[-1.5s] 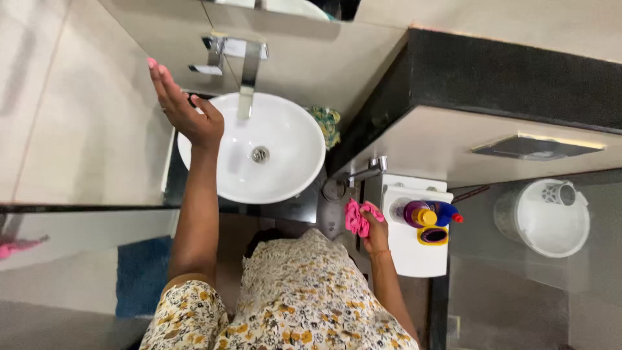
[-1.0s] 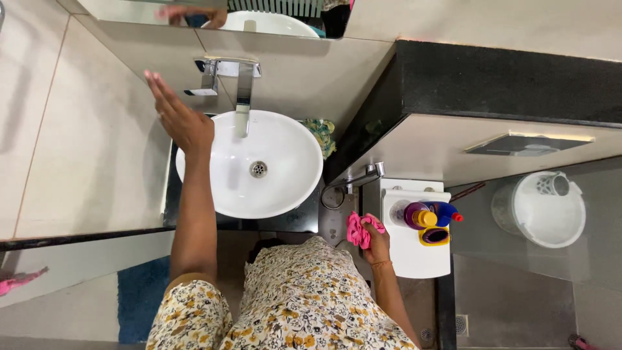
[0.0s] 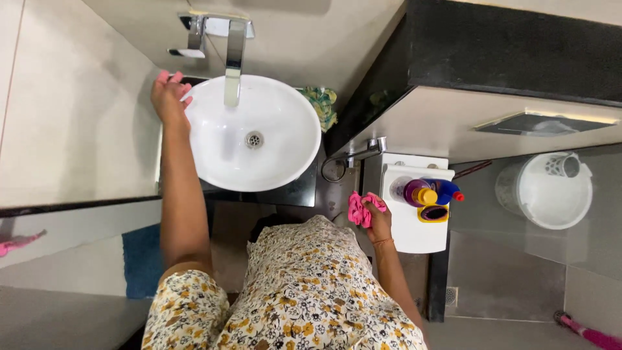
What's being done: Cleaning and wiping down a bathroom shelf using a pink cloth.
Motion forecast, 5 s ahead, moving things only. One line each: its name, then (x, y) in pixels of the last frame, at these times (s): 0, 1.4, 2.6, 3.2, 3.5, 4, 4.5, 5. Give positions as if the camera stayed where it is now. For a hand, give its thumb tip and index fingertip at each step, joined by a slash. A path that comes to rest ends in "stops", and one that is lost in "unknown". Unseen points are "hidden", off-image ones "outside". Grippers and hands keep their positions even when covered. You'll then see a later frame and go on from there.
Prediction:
pink cloth: (363, 209) (484, 50) (569, 38) outside outside outside outside outside
left hand: (178, 85)/(168, 74) (460, 40)/(480, 10) (482, 54)/(500, 15) (524, 96)/(579, 58) (606, 110)/outside outside outside outside
right hand: (366, 202)/(368, 193) (437, 161)/(441, 154) (525, 44)/(550, 29) (620, 62)/outside outside outside outside outside

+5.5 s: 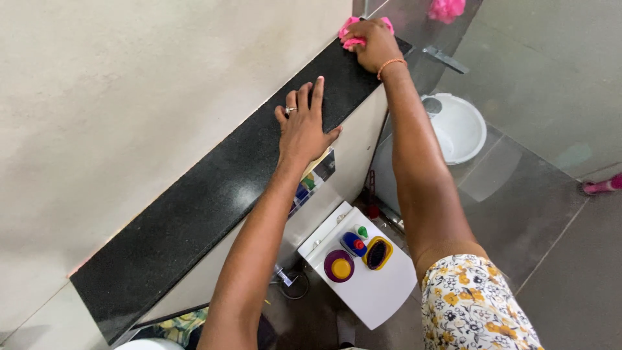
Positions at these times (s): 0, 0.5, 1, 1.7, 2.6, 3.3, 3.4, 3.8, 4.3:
pink cloth: (363, 32) (368, 27) (385, 42) (358, 57) (358, 42) (375, 57) (375, 56) (368, 56) (369, 57)
left hand: (340, 133)/(318, 77) (343, 130)/(321, 73) (338, 127)/(305, 70) (337, 127)/(312, 72) (335, 137)/(314, 80) (337, 137)/(310, 83) stops
right hand: (354, 47)/(348, 35) (348, 40)/(354, 21) (360, 39)/(373, 28) (331, 62)/(336, 48) (336, 40)/(352, 24) (355, 54)/(372, 42) (351, 57)/(369, 42) (349, 67)/(360, 46) (346, 72)/(347, 52)

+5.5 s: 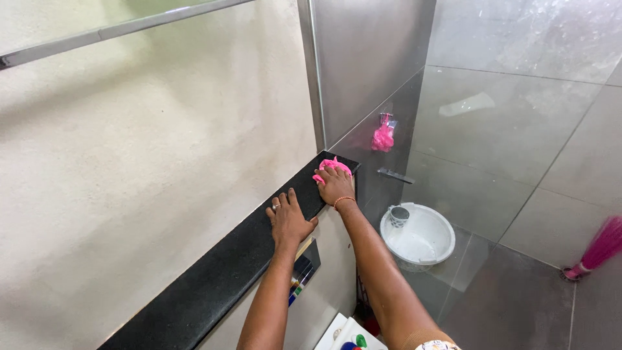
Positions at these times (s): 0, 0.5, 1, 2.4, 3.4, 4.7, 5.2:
pink cloth: (331, 170) (331, 172) (333, 179) (239, 257) (278, 221) (258, 236) (225, 255)
left hand: (316, 222)/(289, 190) (316, 214)/(296, 182) (316, 212)/(309, 196) (192, 277)/(182, 276) (186, 290)/(168, 282) (166, 300)/(151, 298) (166, 291)/(159, 290)
right hand: (319, 182)/(317, 170) (317, 184)/(316, 175) (317, 188)/(317, 179) (220, 281)/(212, 265) (263, 228)/(260, 212) (234, 246)/(237, 231) (204, 264)/(211, 248)

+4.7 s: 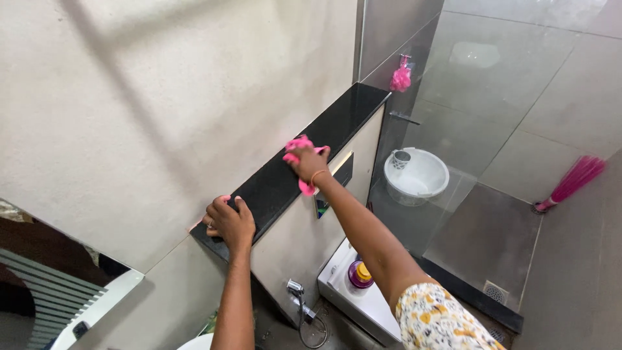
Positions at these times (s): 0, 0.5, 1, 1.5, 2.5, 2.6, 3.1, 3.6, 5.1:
pink cloth: (304, 158) (277, 174) (281, 168) (288, 164) (257, 176) (259, 175) (268, 165) (237, 198) (259, 182)
left hand: (240, 200)/(227, 199) (238, 195)/(231, 194) (240, 194)/(235, 194) (242, 191)/(236, 193) (267, 188)/(256, 180) (267, 186)/(257, 181) (277, 180)/(274, 163) (250, 212)/(241, 205) (273, 191)/(268, 177)
right hand: (285, 165)/(285, 155) (260, 180)/(264, 168) (258, 182)/(268, 161) (268, 168)/(275, 158) (264, 169)/(259, 163) (266, 166)/(259, 159) (277, 160)/(273, 156) (272, 164)/(272, 163) (273, 162)/(274, 162)

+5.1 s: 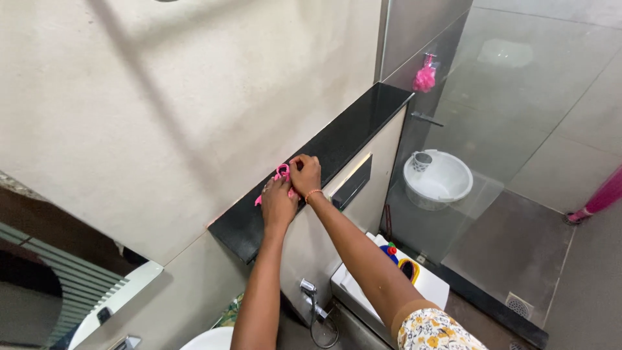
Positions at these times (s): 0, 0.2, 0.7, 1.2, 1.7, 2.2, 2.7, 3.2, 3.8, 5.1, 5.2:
pink cloth: (278, 182) (259, 203) (251, 215) (279, 178) (281, 174) (259, 212) (249, 221) (277, 192) (276, 185) (276, 202) (277, 205)
left hand: (291, 191)/(286, 178) (277, 215)/(270, 198) (269, 215)/(261, 202) (300, 183)/(294, 169) (301, 174)/(298, 165) (275, 219)/(268, 207) (263, 228)/(254, 212) (293, 200)/(292, 184) (292, 190)/(289, 177) (283, 213)/(267, 190) (265, 211)/(254, 195)

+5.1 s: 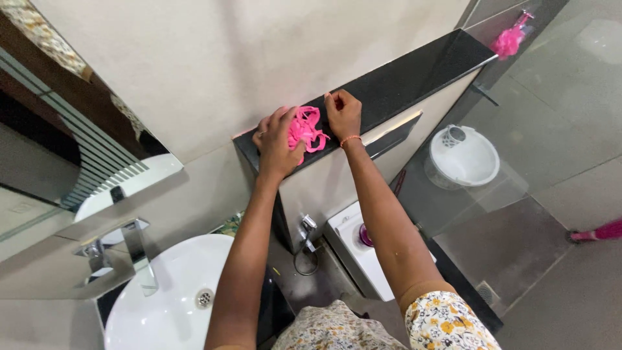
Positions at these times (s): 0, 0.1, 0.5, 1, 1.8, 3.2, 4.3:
pink cloth: (304, 129) (303, 133) (292, 137) (355, 105) (326, 119) (402, 80) (457, 34)
left hand: (309, 144)/(299, 113) (289, 136)/(282, 115) (272, 135)/(271, 122) (284, 138)/(275, 128) (280, 140)/(277, 127) (346, 147)/(347, 125) (439, 84)/(438, 49)
right hand: (327, 93)/(331, 104) (324, 94)/(328, 102) (283, 143)/(289, 121) (357, 110)/(352, 99) (324, 130)/(319, 117) (401, 85)/(401, 75) (459, 38)/(461, 28)

